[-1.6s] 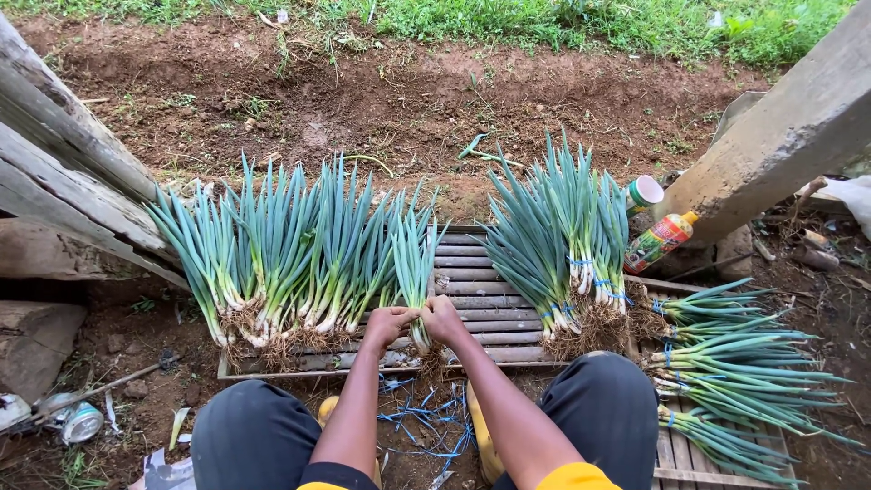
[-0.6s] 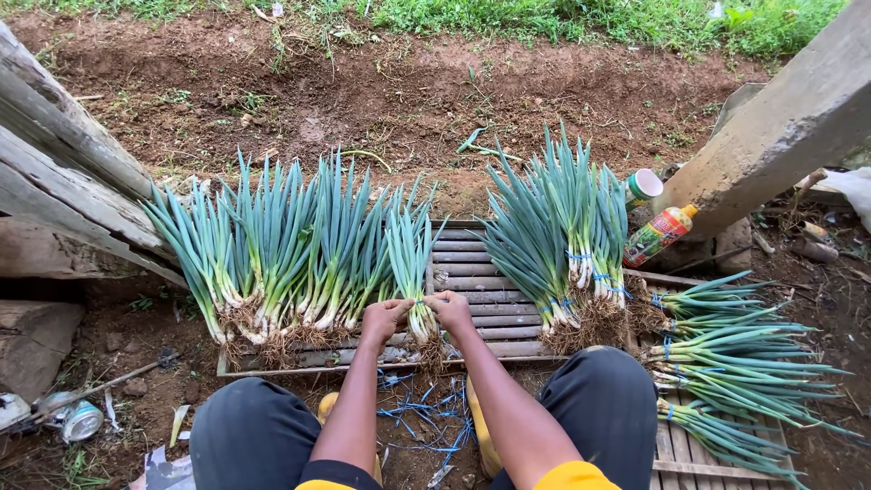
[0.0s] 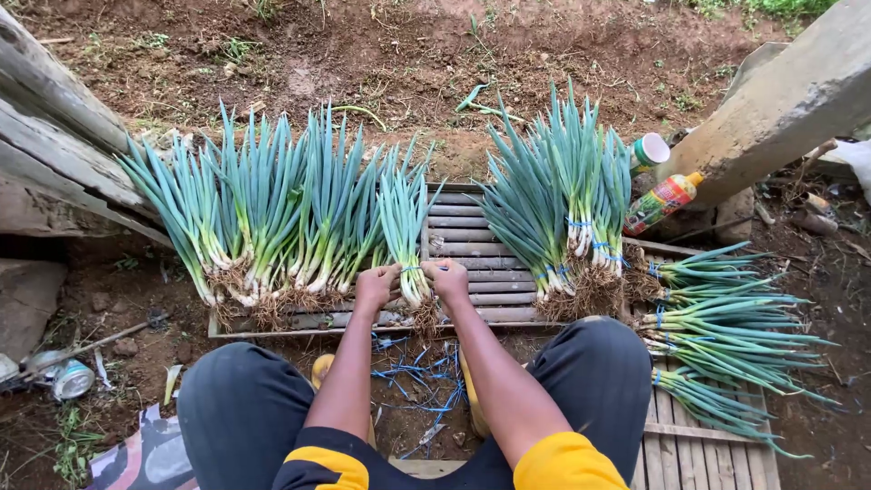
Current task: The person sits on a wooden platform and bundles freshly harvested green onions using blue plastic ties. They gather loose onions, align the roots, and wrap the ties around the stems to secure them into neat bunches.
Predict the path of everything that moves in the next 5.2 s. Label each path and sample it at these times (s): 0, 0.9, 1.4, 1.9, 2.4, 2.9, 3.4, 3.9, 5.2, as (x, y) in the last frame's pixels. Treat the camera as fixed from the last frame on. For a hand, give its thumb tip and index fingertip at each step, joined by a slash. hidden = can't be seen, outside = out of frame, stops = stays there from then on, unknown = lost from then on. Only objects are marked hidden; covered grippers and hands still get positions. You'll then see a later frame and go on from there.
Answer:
left hand: (398, 265)/(397, 272) (397, 268)/(398, 277) (401, 271)/(398, 278) (395, 268)/(396, 275) (414, 273)/(402, 264) (414, 282)/(416, 277) (415, 276)/(413, 277) (404, 276)/(403, 273) (408, 263)/(396, 258)
right hand: (424, 263)/(431, 264) (417, 267)/(423, 268) (419, 266)/(421, 269) (423, 266)/(427, 267) (421, 267)/(421, 262) (410, 271)/(407, 267) (413, 280)/(409, 274) (414, 275)/(415, 270) (415, 268)/(415, 260)

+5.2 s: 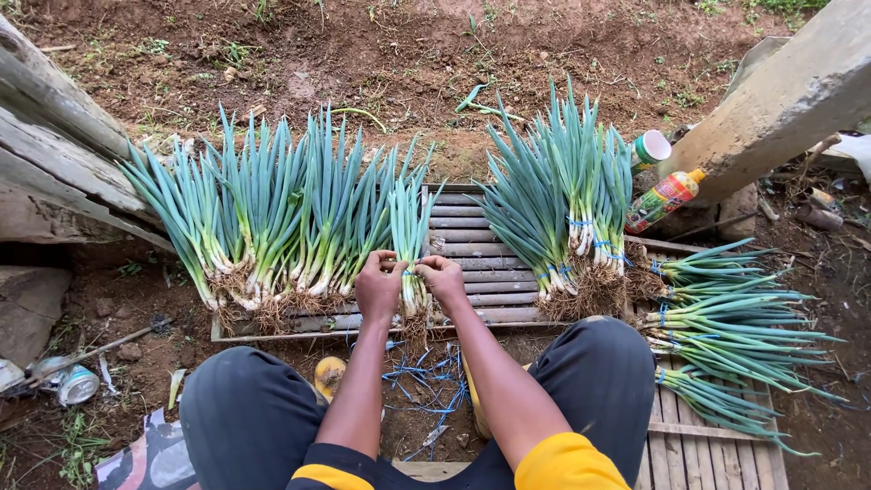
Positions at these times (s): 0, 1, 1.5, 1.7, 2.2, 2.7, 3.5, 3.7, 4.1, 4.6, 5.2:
blue plastic tie: (410, 271) (408, 275) (414, 278) (414, 275) (415, 276) (417, 278) (415, 280) (414, 279) (415, 288) stops
left hand: (407, 264)/(396, 259) (414, 269)/(405, 266) (414, 286)/(415, 275) (414, 283)/(415, 273) (418, 285)/(415, 273) (415, 284)/(414, 282) (409, 282)/(409, 284) (414, 287)/(411, 289) stops
right hand: (415, 268)/(415, 261) (411, 282)/(405, 280) (415, 281)/(412, 278) (415, 278)/(411, 275) (415, 278)/(412, 275) (415, 278)/(416, 272) (417, 282)/(421, 278) (417, 281)/(423, 279) (418, 285)/(420, 285) stops

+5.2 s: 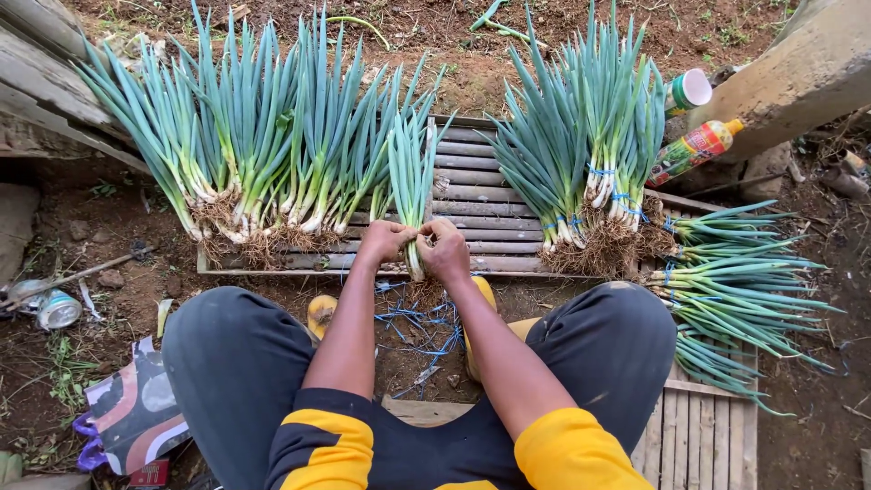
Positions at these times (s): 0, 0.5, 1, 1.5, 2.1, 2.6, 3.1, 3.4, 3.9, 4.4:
bunch of green onions: (411, 182) (420, 181) (422, 180) (422, 178) (423, 179) (422, 181) (416, 182) (420, 180) (428, 159) (463, 134)
blue plastic tie: (415, 233) (421, 232) (424, 232) (424, 228) (420, 227) (418, 226) (412, 227) (413, 227) (427, 229) (451, 210)
left hand: (416, 236)/(412, 233) (418, 229)/(417, 228) (423, 242)/(423, 230) (419, 228)/(418, 223) (407, 217)/(412, 217) (402, 216)/(408, 218) (387, 219)/(397, 221) (386, 220)/(396, 222) (400, 215)/(410, 215) (421, 202)/(426, 197)
right hand: (423, 236)/(421, 237) (428, 236)/(427, 235) (430, 235)/(430, 234) (430, 234)/(429, 233) (428, 236)/(427, 235) (428, 238)/(426, 236) (427, 239)/(426, 234) (426, 238)/(427, 233) (435, 197)/(417, 204) (447, 185)/(446, 180)

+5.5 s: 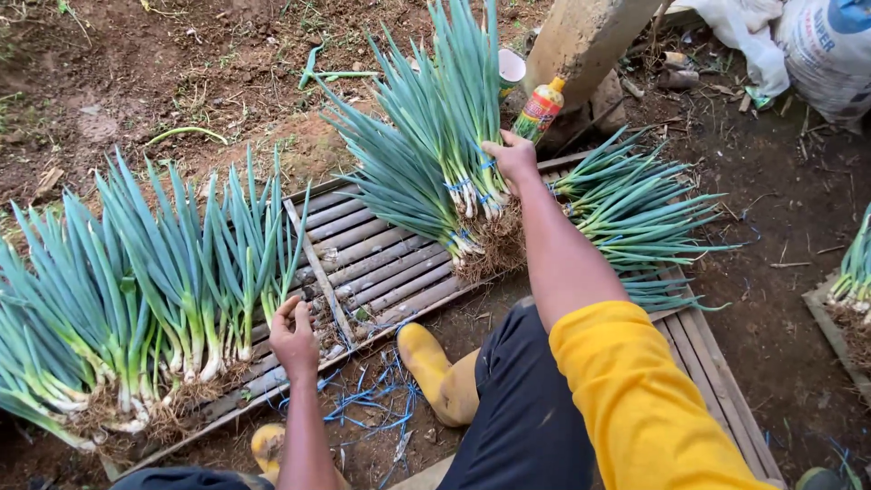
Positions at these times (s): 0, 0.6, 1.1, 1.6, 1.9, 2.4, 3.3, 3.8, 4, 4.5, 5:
bunch of green onions: (476, 116) (475, 123) (451, 160) stops
blue plastic tie: hidden hidden hidden hidden hidden hidden (353, 396) (342, 357) (336, 358) (340, 356) (328, 323)
left hand: (300, 304)/(295, 298) (305, 293)/(305, 288) outside outside (326, 351)/(318, 351) (303, 389)/(256, 399) (339, 388)/(348, 390) (324, 345)/(328, 349) (320, 339)/(323, 345) (321, 338)/(321, 342) (363, 408)/(367, 407)
right hand: (487, 145)/(499, 132) (483, 156)/(483, 154) (422, 148)/(428, 166) (379, 227)/(404, 238) (366, 231)/(390, 245) (360, 276)/(376, 271) (354, 267)/(365, 265) (336, 323)/(345, 321) (326, 354)/(346, 342) (343, 340)/(347, 343) (303, 287)/(299, 287)

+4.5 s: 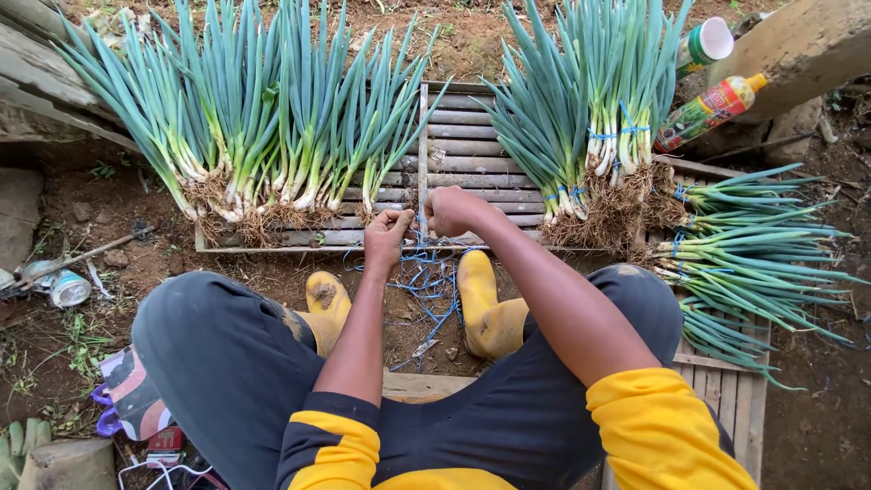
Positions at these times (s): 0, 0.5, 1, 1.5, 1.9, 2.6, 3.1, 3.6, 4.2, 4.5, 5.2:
blue plastic tie: (422, 234) (436, 193) (438, 181) (457, 162) (464, 146) (462, 152) (448, 150) (446, 160) (410, 168) (389, 191) (402, 167)
left hand: (413, 211)/(410, 215) (407, 296)/(410, 297) (412, 202)/(397, 186) (450, 180)/(466, 187) (422, 184)/(438, 190) (389, 192)/(396, 196) (378, 199)/(387, 203) (378, 203)/(387, 208) (323, 186)/(333, 182) (291, 172)/(298, 173) (240, 186)/(251, 183)
right hand: (431, 222)/(433, 227) (430, 150)/(427, 148) (452, 109)/(446, 112) (471, 95)/(465, 76) (525, 64)/(524, 44) (566, 37)/(554, 46) (562, 37)/(550, 43) (544, 38)/(533, 50) (466, 132)/(461, 128) (443, 189)/(442, 188) (493, 148)/(485, 147)

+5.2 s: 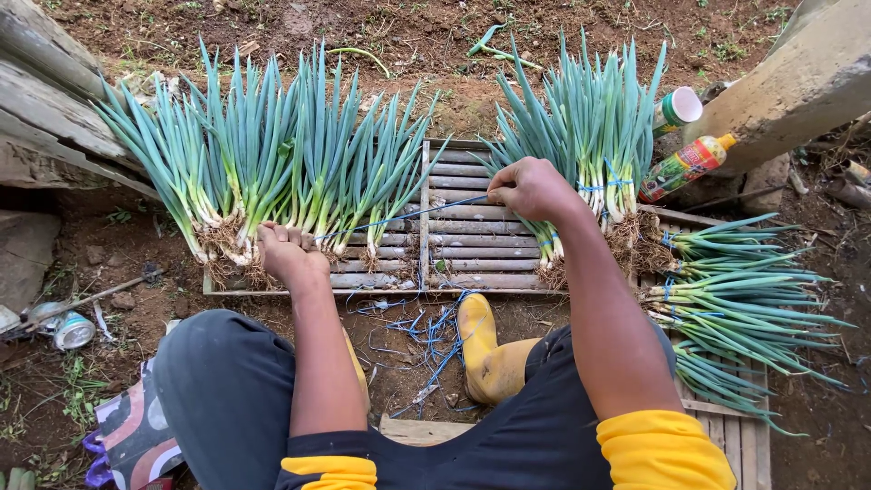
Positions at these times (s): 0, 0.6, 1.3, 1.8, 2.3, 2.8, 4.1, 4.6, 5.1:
blue plastic tie: (411, 215) (382, 223) (388, 224) (392, 215) (397, 210) (403, 205) (413, 193) (376, 226) (401, 203)
left hand: (259, 232)/(269, 229) (351, 194)/(362, 201) (320, 192)/(333, 199) (305, 194)/(320, 202) (294, 198)/(307, 205) (290, 198)/(304, 205) (262, 208)/(275, 210) (304, 203)/(316, 206) (296, 199)/(306, 202)
right hand: (495, 199)/(488, 198) (394, 235)/(386, 216) (419, 220)/(407, 222) (436, 209)/(427, 212) (453, 197)/(444, 199) (465, 190)/(456, 190) (510, 169)/(502, 167) (444, 192)/(441, 176) (445, 194)/(436, 198)

